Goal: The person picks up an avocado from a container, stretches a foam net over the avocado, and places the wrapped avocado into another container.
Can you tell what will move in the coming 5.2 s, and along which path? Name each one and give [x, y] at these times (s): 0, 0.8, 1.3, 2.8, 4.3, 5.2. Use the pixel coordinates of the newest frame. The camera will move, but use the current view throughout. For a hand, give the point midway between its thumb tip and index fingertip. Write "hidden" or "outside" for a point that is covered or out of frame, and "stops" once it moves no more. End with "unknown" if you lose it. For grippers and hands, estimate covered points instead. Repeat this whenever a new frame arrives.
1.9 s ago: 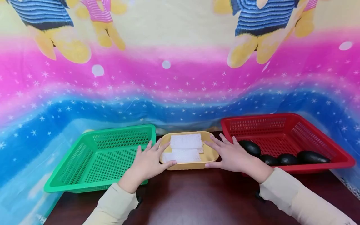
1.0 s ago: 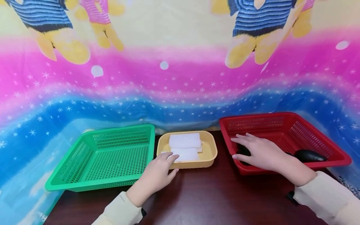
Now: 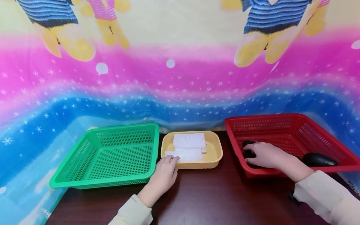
dark green avocado: [251, 157] [249, 159] [249, 159] [256, 151] [245, 157] [227, 175]
left hand: [180, 165] [176, 162] [176, 163] [179, 163] [181, 160] [178, 154]
right hand: [248, 157] [247, 162] [246, 161] [254, 151] [240, 155] [223, 175]

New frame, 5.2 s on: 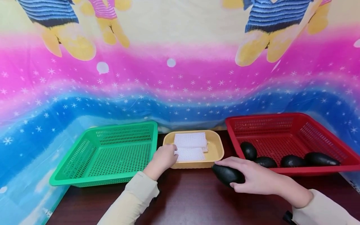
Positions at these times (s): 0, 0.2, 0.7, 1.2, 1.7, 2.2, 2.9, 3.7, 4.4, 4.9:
dark green avocado: [228, 174] [223, 181] [216, 188] [210, 187] [208, 188] stops
left hand: [178, 154] [176, 156] [176, 156] [177, 156] [177, 154] [180, 153] [182, 148] [180, 148] [175, 149] [169, 157]
right hand: [224, 174] [220, 180] [212, 189] [207, 186] [206, 188] [205, 190] [205, 190] [206, 190] [207, 173] [212, 159]

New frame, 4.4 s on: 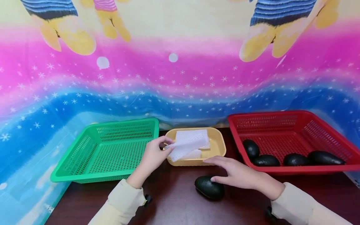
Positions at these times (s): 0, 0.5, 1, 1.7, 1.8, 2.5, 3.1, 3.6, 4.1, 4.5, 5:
white foam net sleeve: [188, 148] [184, 152] [186, 155] [190, 161] [191, 162] [185, 179] [182, 180] [181, 178] [181, 181] [180, 179] [176, 177]
left hand: [176, 146] [170, 154] [171, 163] [180, 170] [182, 168] [189, 171] [186, 172] [175, 169] [180, 174] [181, 175] [172, 169]
right hand: [209, 171] [214, 156] [208, 157] [202, 162] [200, 164] [197, 179] [194, 182] [199, 183] [197, 187] [194, 181] [196, 185]

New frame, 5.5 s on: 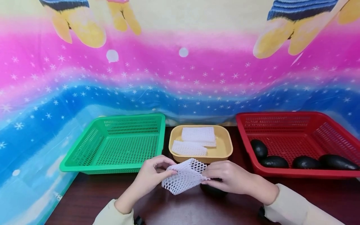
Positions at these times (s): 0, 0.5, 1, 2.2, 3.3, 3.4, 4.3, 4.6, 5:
dark green avocado: [214, 189] [214, 189] [214, 189] [214, 189] [215, 185] [214, 185] [217, 177] [215, 177] [212, 177]
white foam net sleeve: [184, 176] [186, 184] [186, 180] [181, 176] [173, 177] [173, 176] [180, 181] [182, 180] [184, 178]
left hand: [179, 170] [184, 173] [182, 171] [186, 180] [175, 178] [175, 178] [182, 182] [184, 181] [186, 179]
right hand: [204, 183] [201, 185] [204, 187] [199, 177] [216, 186] [216, 186] [219, 179] [216, 178] [213, 178]

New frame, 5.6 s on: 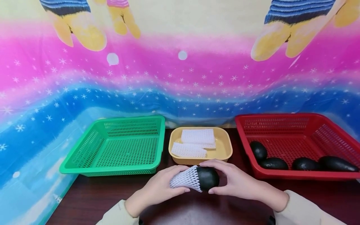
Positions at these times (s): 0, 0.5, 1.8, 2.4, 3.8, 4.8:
dark green avocado: [204, 178] [200, 179] [197, 172] [197, 172] [194, 178] [176, 161]
white foam net sleeve: [187, 179] [190, 180] [193, 172] [195, 172] [196, 177] [178, 160]
left hand: [192, 179] [197, 180] [192, 174] [193, 172] [197, 179] [178, 161]
right hand: [206, 179] [207, 180] [210, 173] [214, 174] [208, 176] [223, 166]

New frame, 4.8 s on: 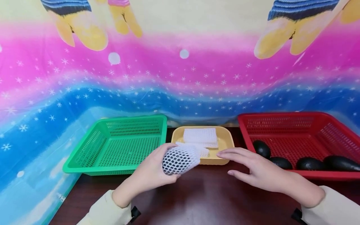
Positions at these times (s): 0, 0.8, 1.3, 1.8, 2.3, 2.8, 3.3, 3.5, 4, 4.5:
dark green avocado: [178, 161] [136, 141] [116, 138] [109, 141] [107, 148] [107, 152] stops
white foam net sleeve: [181, 159] [138, 139] [118, 136] [110, 140] [108, 146] [109, 151] stops
left hand: [180, 161] [138, 140] [118, 137] [111, 142] [106, 148] [105, 150] [107, 155] unknown
right hand: [225, 166] [264, 158] [273, 157] [275, 159] [273, 160] [276, 162] stops

